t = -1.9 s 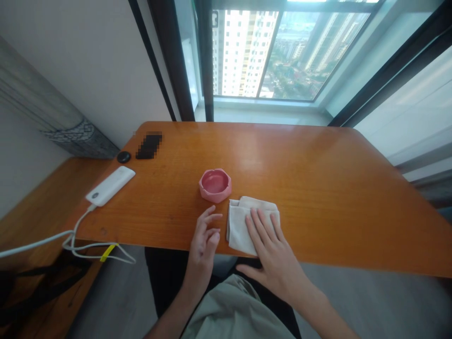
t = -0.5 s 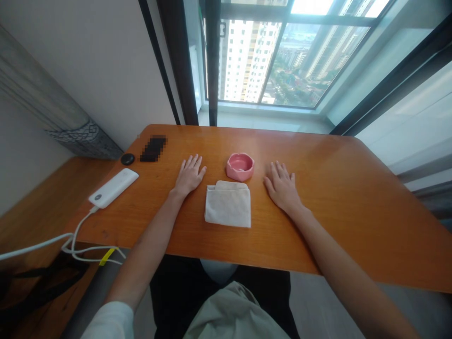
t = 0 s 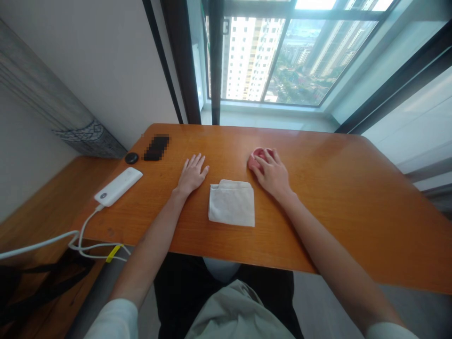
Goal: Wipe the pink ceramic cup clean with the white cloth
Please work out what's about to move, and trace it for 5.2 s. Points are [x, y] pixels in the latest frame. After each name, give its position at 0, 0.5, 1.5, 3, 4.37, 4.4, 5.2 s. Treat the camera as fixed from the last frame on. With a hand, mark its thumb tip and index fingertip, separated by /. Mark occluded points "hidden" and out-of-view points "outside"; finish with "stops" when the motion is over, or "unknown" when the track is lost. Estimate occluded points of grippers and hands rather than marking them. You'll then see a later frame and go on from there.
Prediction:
pink ceramic cup: [260, 160] [333, 165] [338, 167] [338, 167] [246, 167] stops
white cloth: [232, 203] [232, 203] hidden [378, 214] [378, 214] [378, 214] [284, 207]
right hand: [255, 166]/[255, 157] [319, 164]/[336, 153] unknown

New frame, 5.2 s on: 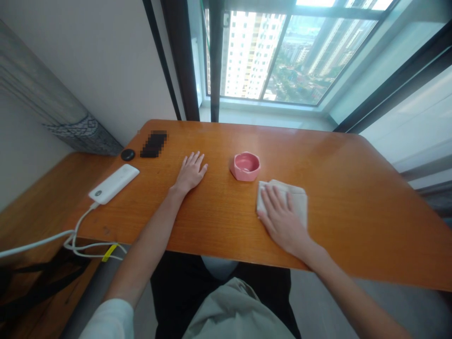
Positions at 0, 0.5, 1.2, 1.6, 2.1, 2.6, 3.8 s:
pink ceramic cup: [246, 167] [246, 167] [246, 167] [246, 167] [246, 167] hidden [241, 181]
white cloth: [283, 205] [232, 213] [232, 213] [232, 213] [284, 158] [245, 163] [257, 178]
left hand: [206, 165]/[203, 155] [206, 165]/[203, 155] [205, 165]/[203, 155] [205, 165]/[203, 156] [205, 165]/[203, 156] [205, 165]/[203, 155] [241, 205]/[247, 171]
right hand: [263, 211]/[262, 188] [245, 195]/[236, 176] [281, 168]/[284, 159] [261, 189]/[268, 194] [286, 159]/[294, 165] [242, 182]/[239, 156] [255, 170]/[246, 171]

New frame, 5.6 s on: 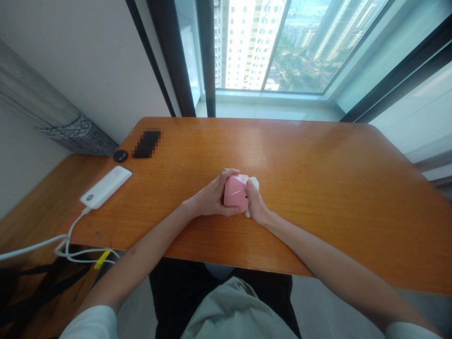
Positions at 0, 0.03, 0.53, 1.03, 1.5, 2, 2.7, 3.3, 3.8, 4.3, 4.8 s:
left hand: [239, 215]/[240, 173] [240, 215]/[239, 173] [233, 223]/[243, 175] [239, 212]/[240, 175] [233, 225]/[243, 176] [240, 212]/[239, 172] [240, 218]/[244, 174] [235, 223]/[242, 174] [242, 208]/[240, 173] [236, 221]/[243, 175] [244, 210]/[241, 172]
right hand: [248, 179]/[236, 189] [247, 180]/[236, 190] [243, 177]/[235, 188] [240, 182]/[235, 189] [241, 177]/[234, 185] [236, 182]/[237, 187] [242, 176]/[238, 184] [240, 176]/[234, 183] [236, 181]/[235, 187] [238, 177]/[234, 182] [240, 178]/[236, 185]

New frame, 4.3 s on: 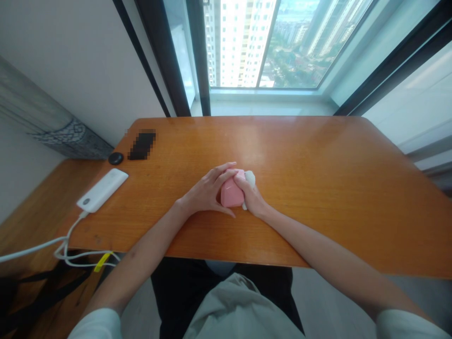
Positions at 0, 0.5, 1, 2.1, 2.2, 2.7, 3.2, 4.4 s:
left hand: [233, 218]/[238, 172] [240, 207]/[237, 170] [232, 220]/[238, 171] [235, 214]/[238, 173] [237, 215]/[238, 173] [235, 213]/[234, 167] [238, 213]/[237, 172] [235, 205]/[235, 173]
right hand: [234, 175]/[230, 179] [235, 175]/[232, 182] [234, 173]/[229, 177] [233, 175]/[228, 181] [234, 175]/[229, 182] [232, 177]/[230, 184] [237, 175]/[233, 185] [231, 180]/[231, 189]

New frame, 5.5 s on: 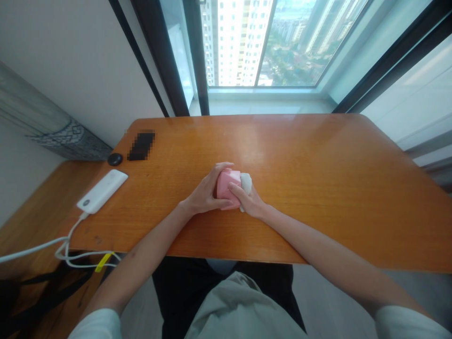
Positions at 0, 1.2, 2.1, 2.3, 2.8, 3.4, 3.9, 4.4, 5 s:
left hand: [233, 210]/[232, 167] [235, 199]/[233, 168] [233, 213]/[235, 168] [233, 212]/[236, 170] [234, 213]/[233, 170] [230, 218]/[234, 169] [234, 212]/[231, 167] [238, 198]/[233, 168] [234, 212]/[233, 169]
right hand: [227, 182]/[227, 186] [229, 175]/[229, 184] [232, 172]/[229, 182] [232, 171]/[230, 182] [229, 179]/[227, 185] stops

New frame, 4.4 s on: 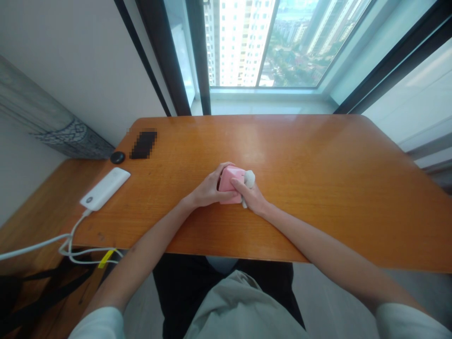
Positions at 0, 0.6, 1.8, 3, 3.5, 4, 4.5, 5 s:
left hand: [240, 196]/[235, 167] [235, 211]/[235, 167] [234, 213]/[239, 171] [238, 210]/[236, 169] [240, 201]/[236, 170] [236, 209]/[237, 167] [240, 204]/[236, 171] [235, 212]/[237, 167]

